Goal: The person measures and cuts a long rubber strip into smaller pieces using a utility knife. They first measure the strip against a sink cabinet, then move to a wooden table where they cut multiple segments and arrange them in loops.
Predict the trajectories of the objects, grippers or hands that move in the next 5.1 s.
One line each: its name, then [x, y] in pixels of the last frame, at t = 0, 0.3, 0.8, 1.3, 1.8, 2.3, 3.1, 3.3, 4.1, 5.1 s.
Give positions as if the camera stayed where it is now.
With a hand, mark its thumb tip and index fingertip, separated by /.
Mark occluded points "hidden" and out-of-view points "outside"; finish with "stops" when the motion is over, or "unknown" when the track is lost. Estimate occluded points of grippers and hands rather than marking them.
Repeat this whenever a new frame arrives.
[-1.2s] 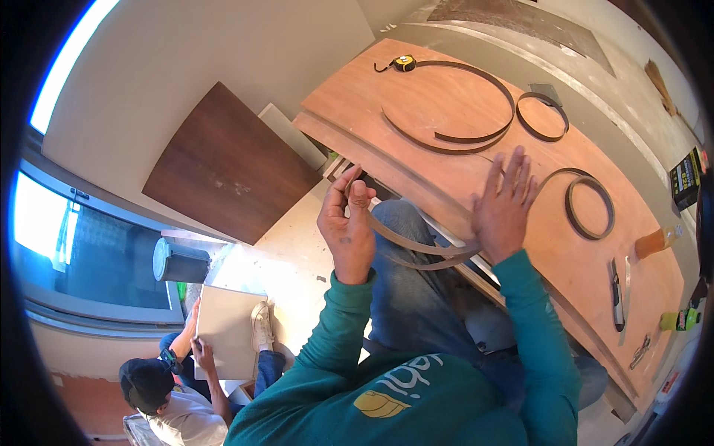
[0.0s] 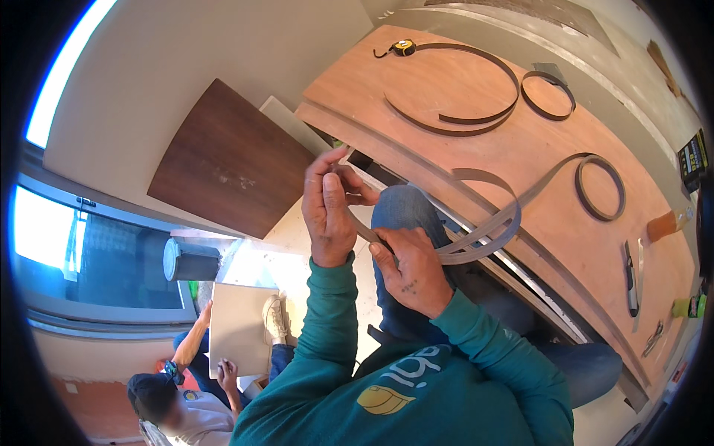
long coiled brown rubber strip: [533, 192] [524, 200] [515, 209] [513, 210] [538, 188] [574, 186] [555, 174] [554, 175] [545, 171] [543, 184]
cut brown rubber strip: [463, 258] [451, 253] [442, 257] [440, 257] [409, 238] [422, 229] [400, 179] [403, 178] [390, 148] [408, 157]
black and silver utility knife: [631, 282] [631, 282] [631, 282] [631, 282] [631, 282] [631, 282] [631, 282] [631, 282] [631, 282] [511, 228]
left hand: [325, 174]/[335, 149] [328, 179]/[328, 156] [327, 189]/[320, 155] [314, 180]/[313, 167] [256, 169]/[261, 150] [264, 123]/[267, 113] [505, 206]/[495, 216] [509, 208]/[500, 222] [494, 204]/[478, 203] [480, 218]/[475, 209]
right hand: [376, 248]/[378, 235] [371, 249]/[374, 240] [356, 248]/[360, 244] [363, 247]/[365, 238] [428, 250]/[424, 235] [485, 243]/[483, 231] [454, 254]/[447, 241] [455, 254]/[449, 242] [475, 297]/[474, 280] [509, 237]/[518, 240]

